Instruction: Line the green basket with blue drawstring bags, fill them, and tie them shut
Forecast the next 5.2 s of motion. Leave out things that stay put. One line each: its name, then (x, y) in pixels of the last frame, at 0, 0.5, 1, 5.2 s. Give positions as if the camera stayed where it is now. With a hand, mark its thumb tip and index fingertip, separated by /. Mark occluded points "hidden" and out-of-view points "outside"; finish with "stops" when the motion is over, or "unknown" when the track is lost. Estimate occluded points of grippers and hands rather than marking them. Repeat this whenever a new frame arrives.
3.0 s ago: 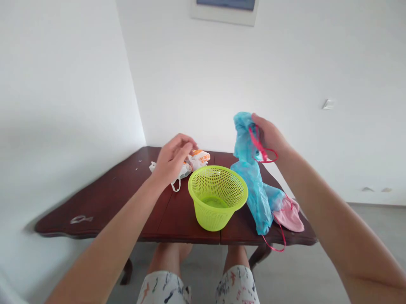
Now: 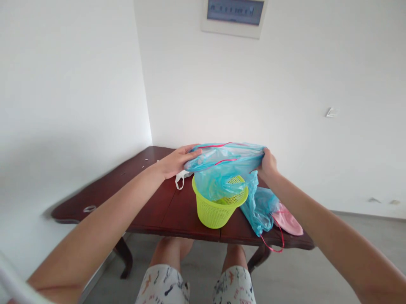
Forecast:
blue drawstring bag: (222, 169) (216, 182) (217, 191) (223, 192)
white and orange plastic bag: (182, 177) (182, 177) (182, 177) (169, 174)
left hand: (206, 150)/(208, 151) (193, 165)/(192, 171) (204, 173)/(198, 184) (167, 181)/(164, 176)
right hand: (261, 144)/(261, 153) (254, 173)/(254, 176) (251, 208)/(255, 211) unknown

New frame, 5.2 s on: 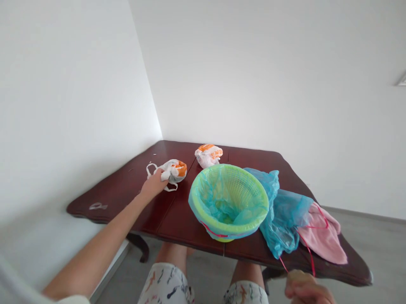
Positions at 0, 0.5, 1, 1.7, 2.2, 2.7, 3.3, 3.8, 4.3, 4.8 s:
blue drawstring bag: (228, 203) (228, 203) (228, 203) (228, 203) (228, 203) (228, 203) (226, 200) (226, 199) (225, 201) (213, 205)
green plastic basket: (228, 207) (228, 207) (228, 207) (228, 207) (228, 207) (228, 207) (228, 207) (228, 207) (224, 209) (215, 208)
white and orange plastic bag: (171, 171) (147, 267) (191, 279) outside (353, 277) (200, 211) stops

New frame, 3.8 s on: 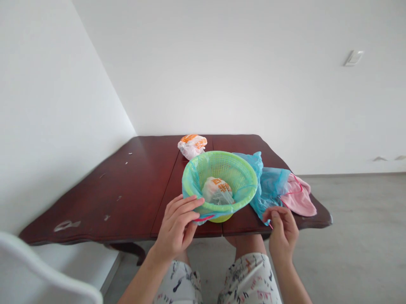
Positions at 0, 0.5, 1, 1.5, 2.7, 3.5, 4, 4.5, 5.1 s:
blue drawstring bag: (219, 186) (218, 188) (206, 194) (208, 196) (207, 191) (209, 182) (212, 183) (209, 175) (208, 179)
green plastic basket: (219, 188) (217, 195) (207, 196) (207, 198) (201, 198) (195, 219) stops
left hand: (193, 216)/(200, 217) (180, 184)/(182, 181) (165, 213)/(171, 208) (169, 219)/(177, 219) (174, 206)/(177, 217) (146, 162)/(160, 165) (179, 163)/(175, 169) (166, 142)/(164, 148) (139, 130)/(143, 146)
right hand: (273, 209)/(269, 212) (248, 181)/(241, 186) (242, 199)/(241, 195) (253, 206)/(251, 203) (237, 185)/(237, 183) (234, 145)/(234, 144) (232, 147)/(229, 146) (254, 143)/(254, 141) (287, 142)/(278, 170)

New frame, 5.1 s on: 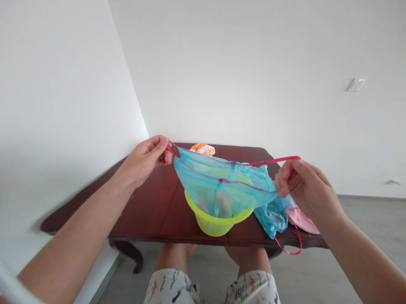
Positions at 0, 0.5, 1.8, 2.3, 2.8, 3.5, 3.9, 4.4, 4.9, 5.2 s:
blue drawstring bag: (222, 184) (220, 183) (219, 197) (224, 221) (218, 202) (220, 198) (222, 202) (233, 212) (224, 191) (223, 196)
left hand: (174, 139)/(171, 151) (160, 120)/(170, 129) (217, 116)/(231, 123) (271, 191)/(249, 196) (233, 148)/(229, 177) (229, 149)/(233, 162) (221, 173)/(224, 182) (234, 198)/(263, 181) (235, 234)/(229, 241) (204, 197)/(208, 206)
right hand: (292, 157)/(285, 180) (301, 149)/(312, 167) (238, 163)/(242, 174) (245, 170)/(241, 166) (238, 166)/(231, 154) (256, 147)/(261, 153) (240, 178)/(232, 168) (236, 178)/(227, 175) (247, 156)/(246, 161) (256, 162)/(251, 168)

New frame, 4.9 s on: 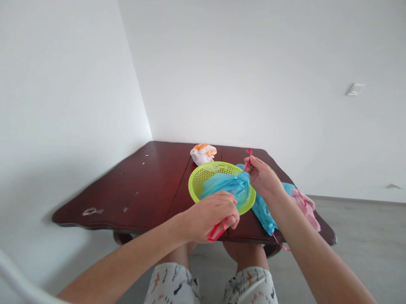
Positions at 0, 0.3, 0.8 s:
blue drawstring bag: (226, 186) (225, 190) (221, 195)
left hand: (236, 221)/(231, 229) (208, 189)/(211, 198) (209, 199)/(216, 190)
right hand: (248, 155)/(247, 160) (256, 160)/(251, 165) (230, 250)/(222, 237)

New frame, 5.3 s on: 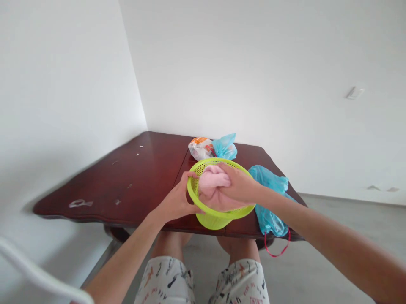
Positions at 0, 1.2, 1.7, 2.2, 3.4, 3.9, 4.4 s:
green plastic basket: (219, 195) (223, 192) (225, 191) (225, 190) (242, 184) stops
pink cloth: (214, 186) hidden (214, 201) hidden (202, 205) (144, 190) (156, 176)
left hand: (205, 212)/(197, 179) (206, 207)/(195, 186) (212, 207)/(197, 189) (212, 206)/(201, 182) unknown

